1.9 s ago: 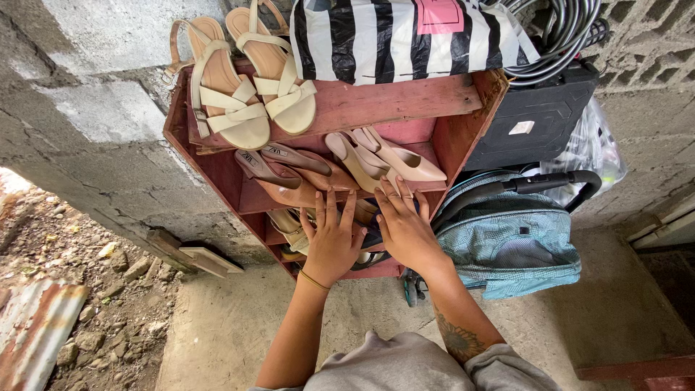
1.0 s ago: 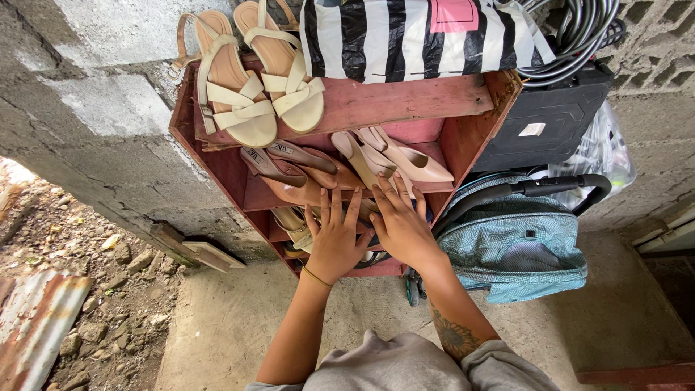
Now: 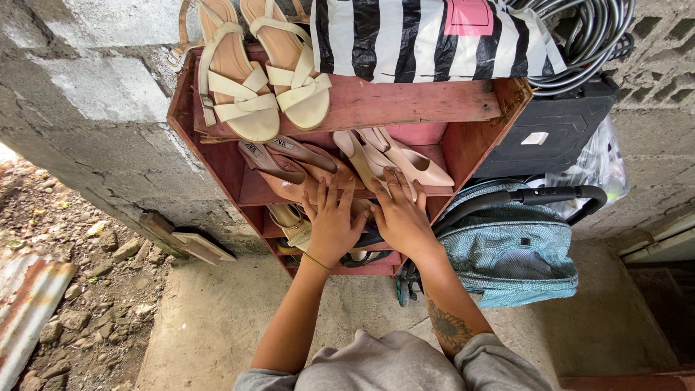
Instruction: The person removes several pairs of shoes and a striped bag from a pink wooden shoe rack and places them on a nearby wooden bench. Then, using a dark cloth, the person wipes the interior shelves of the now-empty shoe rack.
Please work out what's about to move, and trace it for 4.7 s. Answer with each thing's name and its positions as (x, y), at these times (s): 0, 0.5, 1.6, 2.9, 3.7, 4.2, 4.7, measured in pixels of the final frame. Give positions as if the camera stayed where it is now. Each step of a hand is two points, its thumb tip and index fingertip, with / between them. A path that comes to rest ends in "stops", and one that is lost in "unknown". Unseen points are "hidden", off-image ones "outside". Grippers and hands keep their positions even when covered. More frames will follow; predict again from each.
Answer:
pair of dusty pink pointed heels: (299, 169) (295, 170) (306, 194) (357, 241) outside outside outside
pair of beige slingback heels: (389, 160) (386, 162) (382, 162) (447, 246) outside outside outside
left hand: (365, 214)/(350, 178) (344, 192)/(327, 168) (357, 223)/(335, 204) (383, 316)/(373, 279) outside outside outside
right hand: (375, 207)/(375, 179) (375, 204)/(379, 178) (389, 206)/(388, 174) (417, 290)/(437, 264) outside outside outside

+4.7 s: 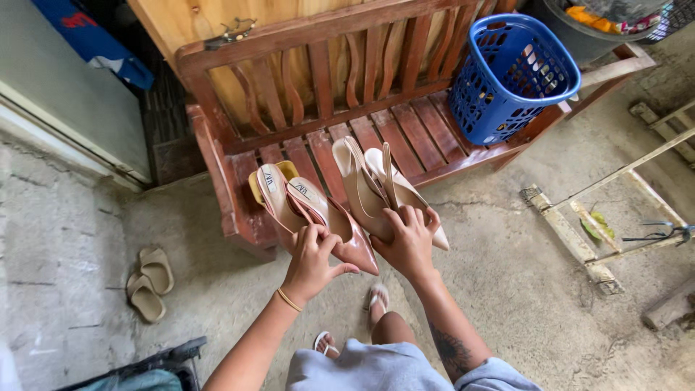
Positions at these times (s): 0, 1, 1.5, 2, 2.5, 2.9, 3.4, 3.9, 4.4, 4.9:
pair of dusty pink pointed heels: (312, 219) (350, 155) (345, 167) (342, 178) (341, 170) (357, 186) (357, 186) (357, 186) hidden hidden
pair of beige slingback heels: (384, 192) (391, 149) (380, 162) (381, 173) (379, 161) (382, 159) (407, 189) (407, 189) hidden hidden
left hand: (358, 273)/(338, 243) (369, 185)/(360, 171) (363, 193)/(355, 181) (355, 194)/(357, 192) (356, 198)/(357, 198) (344, 191)/(340, 189) (350, 231)/(315, 212) (293, 358)/(243, 369) outside unknown
right hand: (374, 239)/(384, 210) (384, 169)/(390, 152) (375, 179)/(380, 166) (381, 191)/(379, 175) (365, 175)/(371, 159) (377, 172)/(379, 154) (360, 232)/(353, 197) (294, 350)/(268, 335) outside outside

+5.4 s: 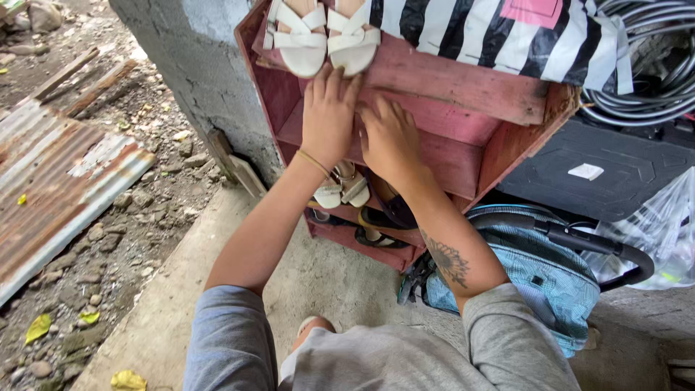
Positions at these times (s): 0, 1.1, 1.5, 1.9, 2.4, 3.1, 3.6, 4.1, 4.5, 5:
pair of cream strappy wedge sandals: (323, 30) (326, 29) (285, 61) (262, 112) (238, 34) (246, 172) (349, 205) (355, 210) (354, 208) (351, 214)
pair of navy loafers: (393, 203) (393, 203) (393, 203) (396, 198) (401, 202) (406, 204) (415, 213) (415, 218) (415, 222) (408, 242)
left hand: (351, 104)/(357, 67) (313, 24)/(298, 6) (267, 65)/(251, 42) (218, 115)/(205, 88) (169, 18)/(165, 5) (179, 163)/(180, 133) (331, 201)/(328, 193) (347, 211)/(349, 201) (342, 210)/(340, 203) (341, 222)/(339, 214)
right hand: (365, 131)/(360, 99) (330, 52)/(350, 28) (355, 86)/(365, 70) (372, 194)/(378, 188) (361, 187)/(369, 181) (367, 183)/(371, 175) (395, 210)/(398, 203) (397, 227)/(404, 191) (399, 226)/(409, 199) (394, 244)/(400, 232)

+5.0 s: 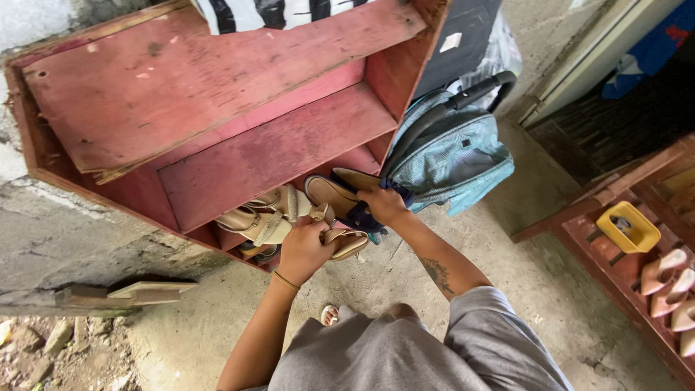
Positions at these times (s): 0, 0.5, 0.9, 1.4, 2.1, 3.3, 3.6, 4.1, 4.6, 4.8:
pair of cream strappy wedge sandals: (320, 226) (395, 229) (485, 237) (575, 226) (691, 205) (685, 233) (670, 229) (668, 257) stops
pair of navy loafers: (356, 199) (428, 210) (501, 236) (564, 257) (647, 271) (651, 275) (652, 285) (646, 311) stops
left hand: (338, 239)/(328, 235) (412, 239)/(400, 230) (518, 251)/(501, 238) (621, 235)/(603, 223) outside outside outside outside (674, 262)/(673, 235) (662, 260)/(662, 233)
right hand: (366, 211)/(361, 198) (450, 227)/(449, 214) (543, 257)/(545, 244) (626, 267)/(632, 257) outside outside outside outside outside (685, 261)/(693, 238)

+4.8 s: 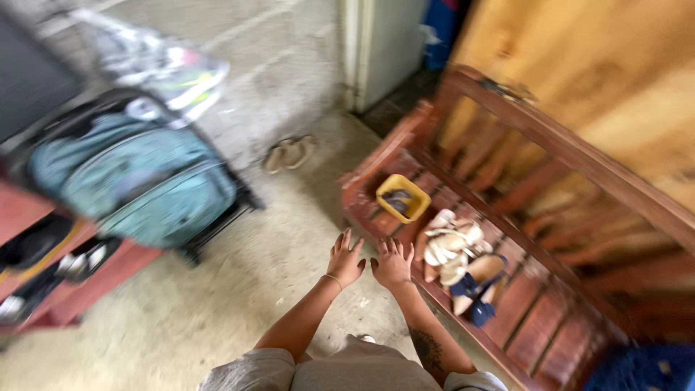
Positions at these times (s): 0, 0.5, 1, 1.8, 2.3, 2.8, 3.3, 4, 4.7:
pair of cream embellished slide sandals: outside outside outside outside outside outside outside outside (34, 321)
pair of black gum-soled sneakers: (38, 244) (38, 244) (38, 244) (38, 244) (38, 244) (38, 244) (38, 244) (38, 244) (72, 289)
left hand: (364, 262)/(362, 237) (249, 296)/(225, 267) (75, 329)/(21, 321) outside outside outside outside outside (22, 265)/(15, 270)
right hand: (372, 262)/(382, 237) (260, 291)/(255, 272) (93, 323)/(81, 306) outside outside outside outside outside (39, 314)/(35, 311)

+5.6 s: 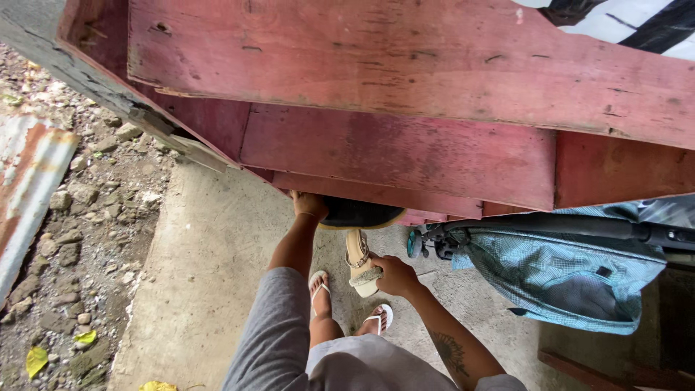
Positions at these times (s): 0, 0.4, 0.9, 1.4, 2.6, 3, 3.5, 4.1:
pair of cream embellished slide sandals: (362, 264) (367, 282) (426, 332) (454, 353) outside outside outside outside
pair of black gum-soled sneakers: (353, 213) (354, 228) (378, 282) (404, 317) outside outside outside outside
left hand: (323, 199)/(318, 178) (338, 220)/(332, 218) (367, 271)/(358, 271) (404, 310)/(390, 295) outside outside outside outside
right hand: (380, 281)/(372, 265) (383, 288)/(374, 276) (437, 335)/(431, 326) (461, 362)/(458, 345) outside outside outside outside

